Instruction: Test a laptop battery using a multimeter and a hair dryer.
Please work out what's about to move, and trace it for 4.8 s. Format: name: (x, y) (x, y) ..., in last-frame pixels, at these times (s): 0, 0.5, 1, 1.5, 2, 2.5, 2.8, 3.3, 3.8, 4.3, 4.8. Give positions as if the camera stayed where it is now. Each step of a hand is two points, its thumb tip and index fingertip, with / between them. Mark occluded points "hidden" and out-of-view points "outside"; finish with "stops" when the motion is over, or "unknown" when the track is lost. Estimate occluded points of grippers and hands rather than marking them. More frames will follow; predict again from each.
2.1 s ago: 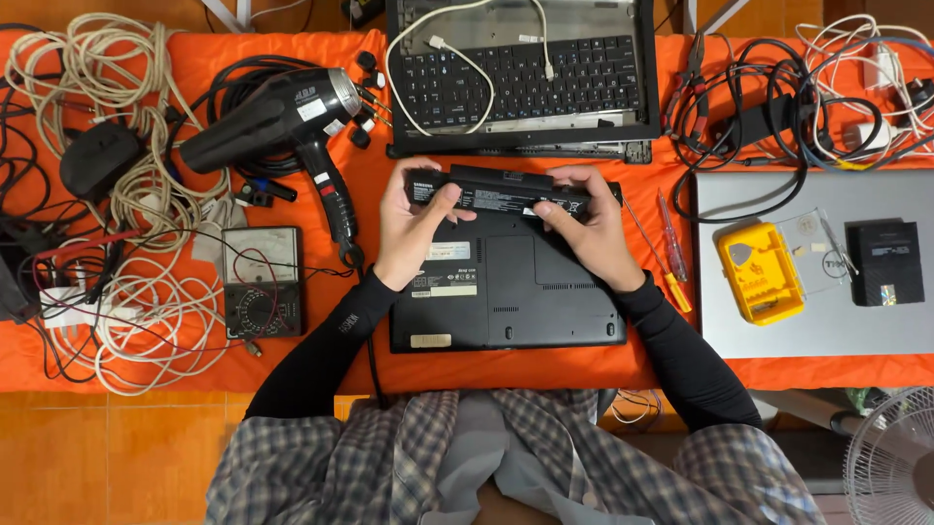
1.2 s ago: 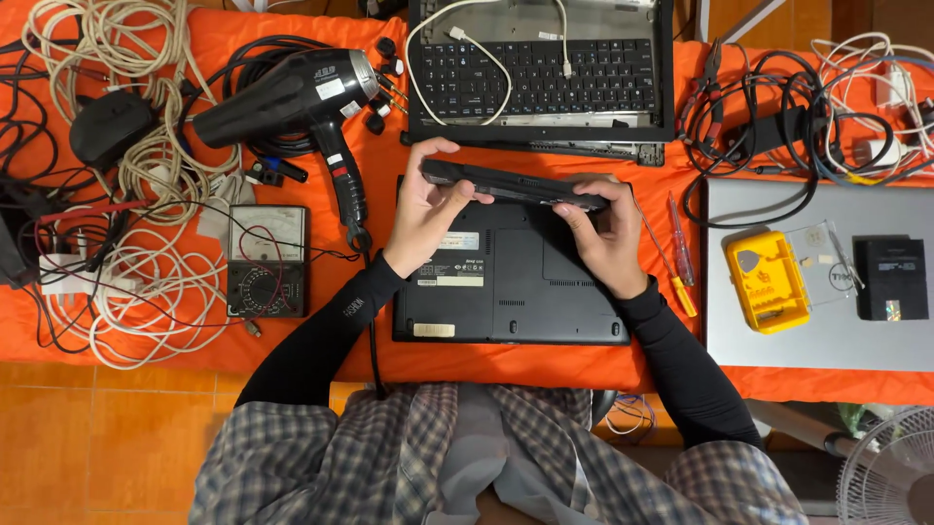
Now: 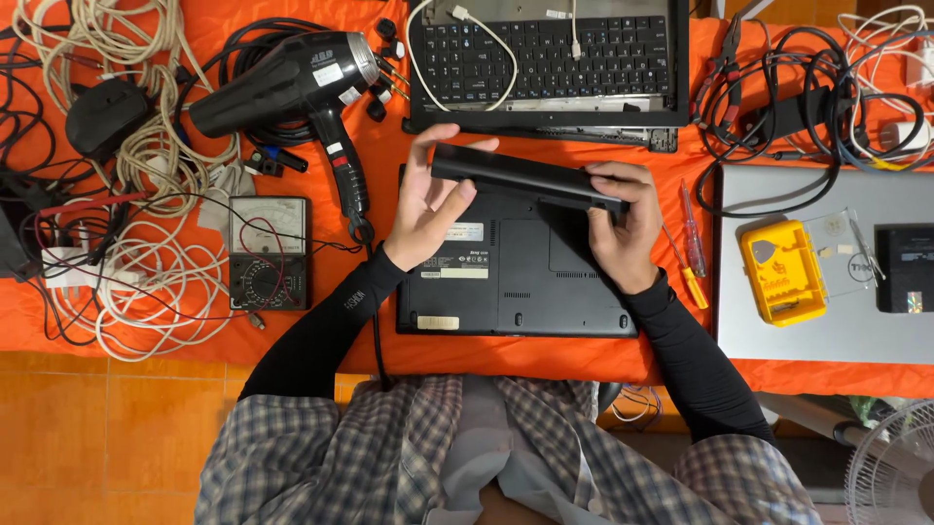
left hand: (470, 185)/(451, 128) (475, 200)/(472, 131) (485, 220)/(484, 156) (493, 226)/(488, 163) (496, 227)/(490, 167) (497, 233)/(491, 170) (497, 227)/(492, 163) (478, 206)/(475, 147) (475, 174)/(480, 175) (470, 165)/(467, 166) (475, 182)/(464, 164)
right hand: (585, 194)/(600, 182) (586, 191)/(600, 189) (576, 203)/(562, 185) (570, 205)/(547, 191) (575, 210)/(544, 189) (574, 207)/(546, 190) (578, 203)/(553, 188) (578, 205)/(577, 172) (569, 185)/(610, 149) (552, 195)/(588, 164) (560, 185)/(596, 165)

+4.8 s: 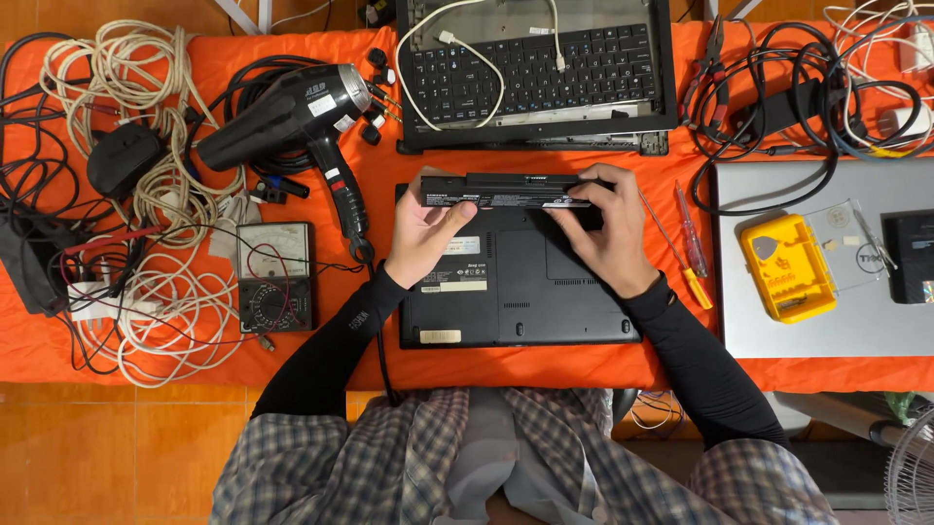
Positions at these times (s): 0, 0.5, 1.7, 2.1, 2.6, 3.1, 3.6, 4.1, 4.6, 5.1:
black laptop battery: (509, 191) (503, 196) (510, 209) (511, 210) (505, 213) (506, 217) (505, 219) (510, 218) (509, 226) (500, 231)
left hand: (470, 210)/(458, 194) (463, 205)/(446, 183) (475, 226)/(463, 201) (477, 225)/(466, 202) (476, 229)/(466, 202) (473, 213)/(470, 201) (483, 239)/(479, 208) (485, 230)/(479, 203) (481, 242)/(472, 216) (477, 241)/(464, 220)
right hand: (551, 209)/(581, 187) (548, 220)/(587, 193) (554, 226)/(561, 196) (551, 226)/(557, 196) (544, 231)/(551, 201) (543, 238)/(549, 206) (543, 230)/(547, 201) (550, 231)/(553, 202) (548, 239)/(549, 209) (544, 240)/(545, 213)

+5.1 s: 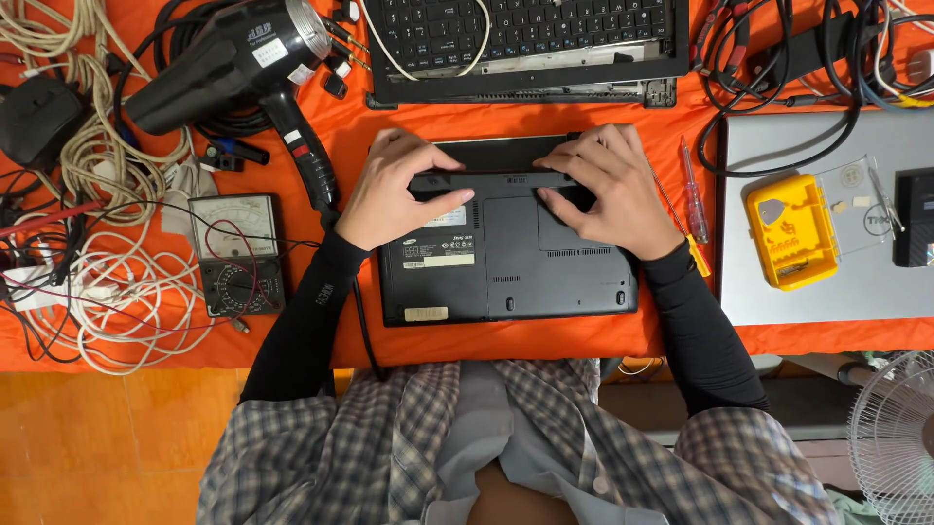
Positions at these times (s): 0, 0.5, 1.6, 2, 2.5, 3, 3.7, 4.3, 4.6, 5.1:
black laptop battery: (492, 182) (501, 186) (238, 147) (155, 177) (286, 137) (309, 108) (367, 141) (364, 134) (345, 134) (297, 110)
black hair dryer: (244, 61) (244, 61) (255, 83) (289, 57) (496, 206) (515, 218) (609, 166) (599, 170) (588, 170) (570, 175)
left hand: (465, 193)/(451, 168) (453, 209)/(448, 189) (195, 163)/(234, 121) (108, 202)/(71, 135) (254, 118)/(289, 77) (258, 114)/(348, 124) (314, 123)/(387, 132) (314, 124)/(382, 133) (303, 138)/(369, 92) (255, 95)/(318, 105)
right hand: (541, 193)/(544, 162) (554, 203)/(538, 171) (314, 162)/(318, 126) (352, 116)/(379, 79) (538, 203)/(522, 193) (528, 237)/(525, 225) (573, 187)/(567, 190) (573, 188)/(563, 192) (568, 188)/(559, 190) (556, 195)/(551, 192)

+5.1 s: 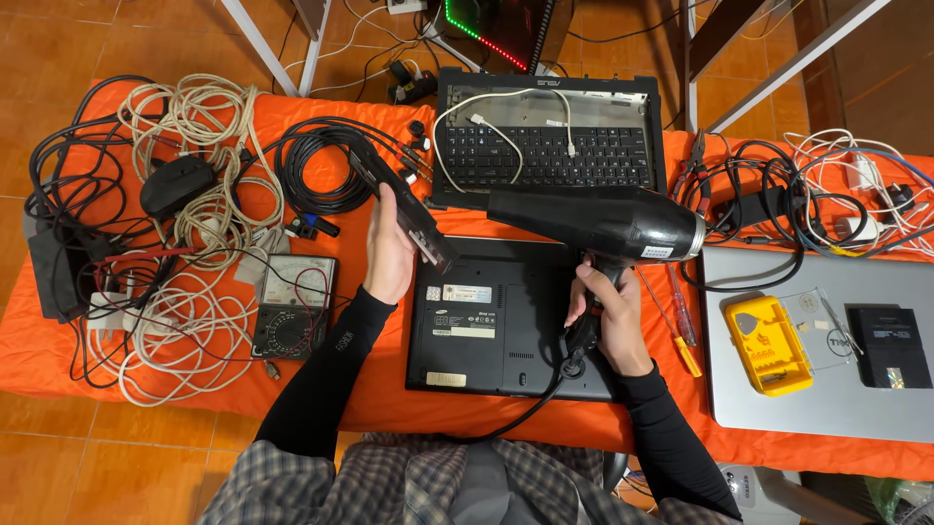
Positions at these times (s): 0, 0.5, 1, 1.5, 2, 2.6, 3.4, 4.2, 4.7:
black laptop battery: (401, 204) (384, 186) (382, 183) (396, 185) (426, 200) (449, 229) (446, 221) (380, 192) (389, 190)
left hand: (380, 190)/(414, 204) (391, 195)/(360, 169) (388, 195)/(358, 166) (405, 196)/(372, 159) (423, 205)/(428, 179) (441, 224)/(455, 201) (441, 222)/(451, 203) (391, 199)/(349, 173) (377, 195)/(381, 170)

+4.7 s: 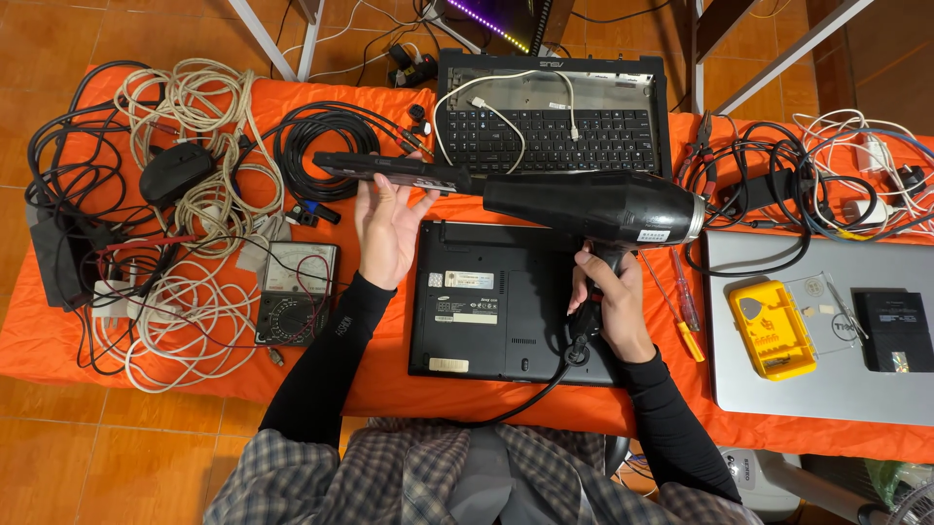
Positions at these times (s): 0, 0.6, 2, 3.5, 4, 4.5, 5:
black laptop battery: (391, 172) (420, 180) (442, 214) (383, 162) (384, 175) (385, 171) (390, 178)
black hair dryer: (604, 207) (601, 209) (607, 209) (582, 214) stops
left hand: (378, 176)/(382, 151) (397, 177)/(432, 171) (434, 209)/(457, 210) (355, 172)/(379, 144) (364, 172)/(383, 165) (383, 170)/(376, 160) (386, 168)/(383, 160)

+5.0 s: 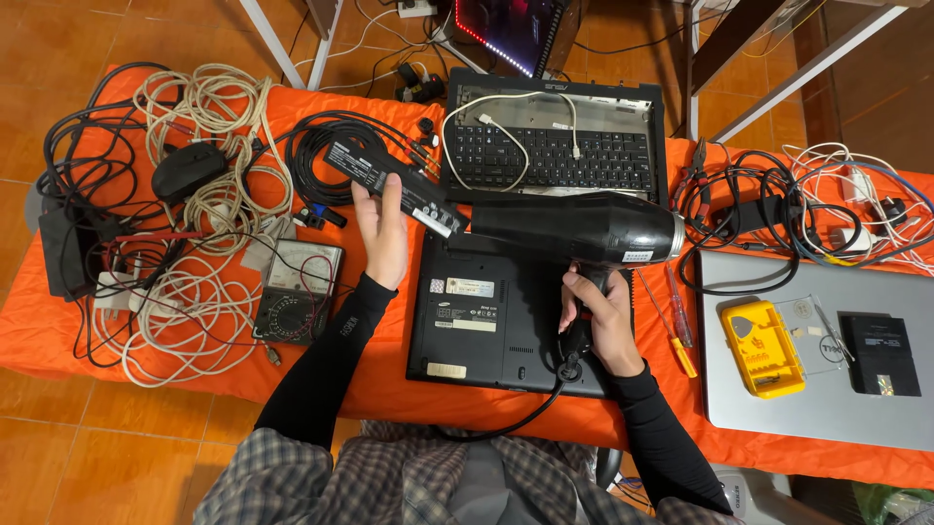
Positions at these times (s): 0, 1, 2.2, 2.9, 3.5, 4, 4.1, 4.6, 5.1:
black laptop battery: (395, 188) (445, 215) (421, 216) (428, 222) (421, 221) (427, 224) (430, 227) (433, 233) (438, 233)
black hair dryer: (587, 230) (590, 228) (595, 230) (597, 230) (597, 229) (597, 229) (600, 228) (604, 225) (607, 225)
left hand: (392, 178)/(389, 171) (447, 211)/(427, 160) (448, 207)/(439, 198) (405, 192)/(450, 197) (395, 185)/(449, 189) (403, 188)/(453, 191) (416, 194)/(459, 194) (419, 198)/(471, 198) (419, 193)/(466, 197)

